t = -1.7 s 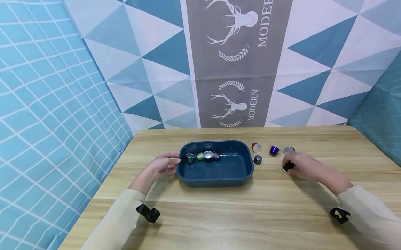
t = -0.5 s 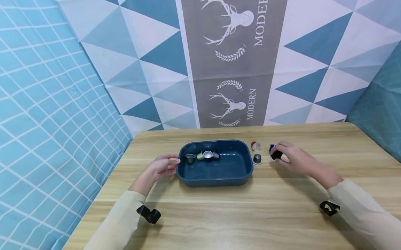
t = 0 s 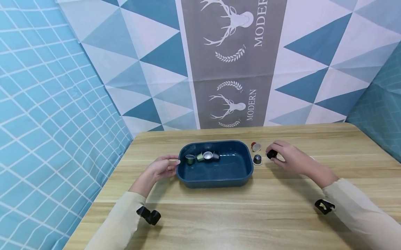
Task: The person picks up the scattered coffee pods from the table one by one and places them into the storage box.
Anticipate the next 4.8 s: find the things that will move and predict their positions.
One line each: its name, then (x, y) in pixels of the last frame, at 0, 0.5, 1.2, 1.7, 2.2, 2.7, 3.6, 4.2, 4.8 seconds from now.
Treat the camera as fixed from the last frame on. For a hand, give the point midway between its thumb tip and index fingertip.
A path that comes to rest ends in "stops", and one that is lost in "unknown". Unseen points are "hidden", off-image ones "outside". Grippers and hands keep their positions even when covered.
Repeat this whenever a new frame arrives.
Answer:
black coffee pod: (271, 154) (266, 152) (259, 149) (252, 145) (248, 145) (240, 144) (231, 146) (222, 147) (222, 157)
right hand: (267, 157) (262, 154) (255, 152) (248, 148) (244, 149) (235, 147) (225, 150) (220, 150) (218, 151)

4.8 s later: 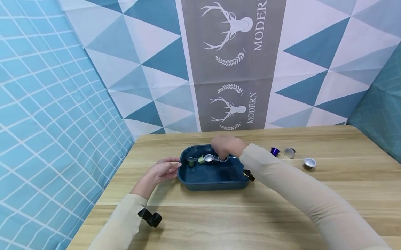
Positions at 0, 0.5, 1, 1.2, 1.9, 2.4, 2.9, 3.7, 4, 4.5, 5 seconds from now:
right hand: (219, 154) (220, 156) (219, 155) (219, 156) (220, 153) (221, 157) (228, 156) (238, 156) (241, 157) (251, 155) (266, 154)

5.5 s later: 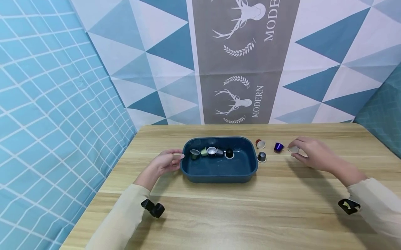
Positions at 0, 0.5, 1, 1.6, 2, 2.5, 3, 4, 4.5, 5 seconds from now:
silver-lavender coffee pod: (315, 159) (315, 159) (315, 159) (314, 159) (313, 159) (314, 159) (312, 159) (300, 156) (295, 153) (289, 152)
right hand: (289, 153) (300, 158) (303, 160) (306, 161) (307, 162) (307, 162) (304, 162) (293, 158) (288, 156) (281, 153)

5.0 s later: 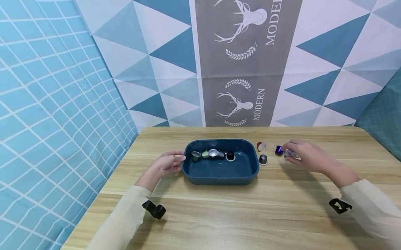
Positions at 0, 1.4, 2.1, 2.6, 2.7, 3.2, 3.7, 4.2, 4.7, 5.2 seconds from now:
silver-lavender coffee pod: (290, 154) (277, 148) (267, 145) (258, 145) (256, 145) (249, 142) (237, 145) (227, 146) (215, 147) (204, 152)
right hand: (282, 156) (269, 151) (259, 149) (251, 148) (249, 148) (241, 147) (231, 150) (221, 151) (209, 152) (200, 157)

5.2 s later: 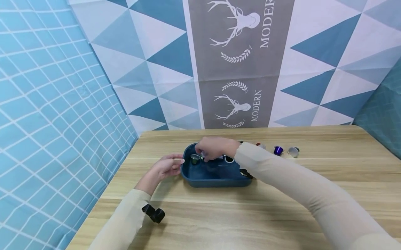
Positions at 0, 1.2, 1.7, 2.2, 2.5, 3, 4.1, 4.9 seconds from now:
silver-lavender coffee pod: (202, 154) (195, 163) stops
right hand: (199, 159) (191, 168) (192, 164) (197, 160) (201, 158) (210, 155) (234, 156) (249, 152)

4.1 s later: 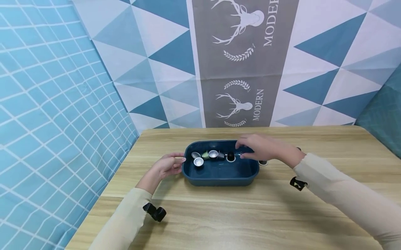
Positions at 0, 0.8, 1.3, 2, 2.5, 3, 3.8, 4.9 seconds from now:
dark gray coffee pod: (263, 162) (263, 162) (263, 162) (262, 159) (262, 159) (265, 155) (264, 151) (260, 150)
right hand: (236, 155) (251, 152) (257, 155) (258, 161) (258, 162) (259, 158) (260, 155) (255, 152)

